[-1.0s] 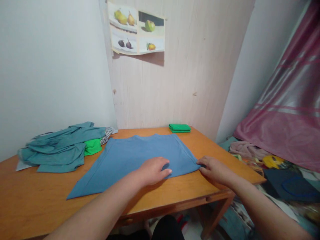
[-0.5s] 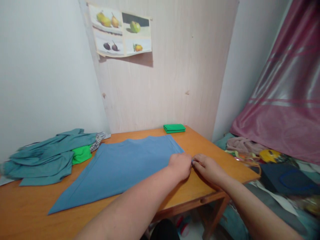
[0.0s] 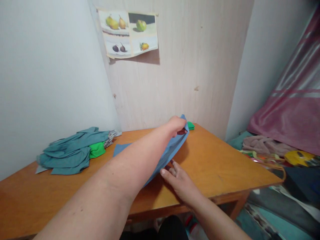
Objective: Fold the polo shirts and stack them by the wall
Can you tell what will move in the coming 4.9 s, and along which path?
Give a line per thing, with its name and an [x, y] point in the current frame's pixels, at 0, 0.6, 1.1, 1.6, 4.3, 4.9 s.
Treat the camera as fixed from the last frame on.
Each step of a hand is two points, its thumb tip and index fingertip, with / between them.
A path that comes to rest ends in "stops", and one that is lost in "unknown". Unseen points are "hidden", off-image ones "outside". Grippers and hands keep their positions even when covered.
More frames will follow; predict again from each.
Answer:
blue polo shirt: [167, 153] [159, 158] [148, 142] [138, 151] [147, 169] [148, 165]
left hand: [186, 123]/[188, 126] [148, 85]/[149, 83] [104, 80]/[105, 80] [94, 102]/[91, 102] [94, 169]/[95, 172] [109, 156]/[109, 156]
right hand: [164, 170]/[165, 155] [163, 183]/[162, 181] [189, 146]/[188, 144] [180, 120]/[178, 121] [186, 173]/[184, 164] [150, 166]/[151, 166]

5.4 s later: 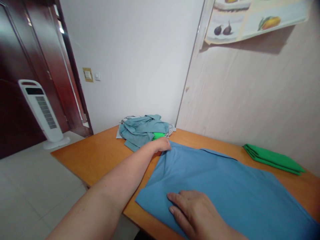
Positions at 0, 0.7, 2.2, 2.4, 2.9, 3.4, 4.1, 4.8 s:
blue polo shirt: [220, 187] [219, 187] [241, 196] [218, 200] [217, 195] [208, 188] [209, 190] [210, 192]
left hand: [169, 150]/[169, 151] [171, 144]/[172, 144] [218, 172]/[217, 165] [213, 166]/[210, 159] [214, 171]/[209, 161] [210, 161]/[206, 153] [209, 165]/[202, 155] unknown
right hand: [174, 212]/[168, 204] [175, 212]/[169, 205] [192, 208]/[187, 202] [225, 175]/[217, 168] [239, 165]/[240, 159] [212, 165]/[213, 159] [223, 164]/[225, 160] [228, 163]/[233, 159]

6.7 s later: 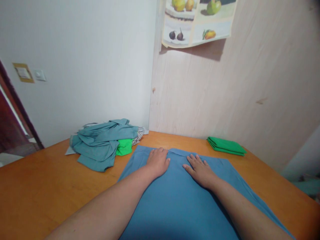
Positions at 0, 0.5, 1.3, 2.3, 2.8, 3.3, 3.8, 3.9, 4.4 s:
blue polo shirt: [180, 192] [180, 192] [181, 194] [186, 193] [184, 194] [188, 199] [189, 197] [187, 196] [183, 200]
left hand: [170, 160]/[168, 155] [171, 162]/[166, 158] [181, 169]/[180, 160] [183, 173]/[183, 163] unknown
right hand: [183, 166]/[188, 158] [184, 166]/[187, 158] [184, 166]/[187, 158] [200, 157]/[210, 155] [202, 159]/[212, 157] unknown

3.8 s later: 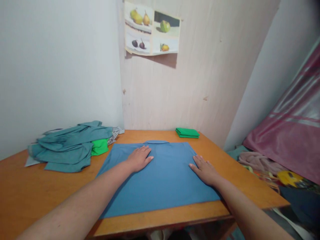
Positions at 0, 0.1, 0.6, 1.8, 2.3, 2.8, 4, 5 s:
blue polo shirt: [161, 175] [159, 174] [155, 176] [158, 175] [158, 172] [159, 174] [159, 166] [156, 159]
left hand: [153, 158]/[151, 151] [147, 158]/[146, 152] [110, 161]/[114, 161] [84, 220]/[96, 210] [94, 203]/[92, 211] [87, 211]/[95, 205] [106, 155]/[105, 157] [117, 149]/[116, 151]
right hand: [189, 165]/[193, 158] [190, 165]/[193, 158] [191, 165]/[193, 158] [221, 200]/[210, 189] [214, 190]/[210, 189] [218, 191]/[209, 184] [201, 153]/[200, 154] [186, 144]/[187, 145]

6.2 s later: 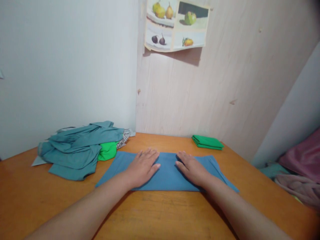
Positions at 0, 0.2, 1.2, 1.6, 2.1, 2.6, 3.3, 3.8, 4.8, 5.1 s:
blue polo shirt: [168, 172] [167, 172] [165, 171] [164, 170] [168, 170] [170, 171] [169, 172] [168, 173] [169, 177] [167, 198]
left hand: [158, 165]/[159, 155] [161, 172]/[160, 158] [160, 172]/[157, 158] unknown
right hand: [177, 163]/[176, 155] [173, 168]/[174, 158] [221, 161]/[222, 166] [219, 170]/[223, 174] [206, 161]/[207, 158] [196, 166]/[200, 159] [197, 168]/[199, 161] [196, 168]/[198, 160] [196, 174]/[200, 165] unknown

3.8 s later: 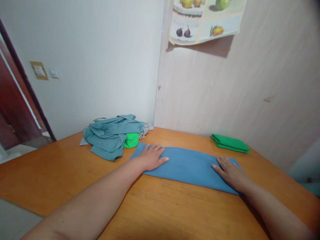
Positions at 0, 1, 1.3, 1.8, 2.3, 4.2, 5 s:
blue polo shirt: [184, 167] [186, 171] [184, 189] [183, 191] [182, 191] [173, 184] [178, 186]
left hand: [169, 158]/[165, 149] [167, 165]/[163, 153] [160, 182]/[158, 163] [183, 180]/[185, 167] [186, 185]/[182, 169] [228, 209]/[222, 195] unknown

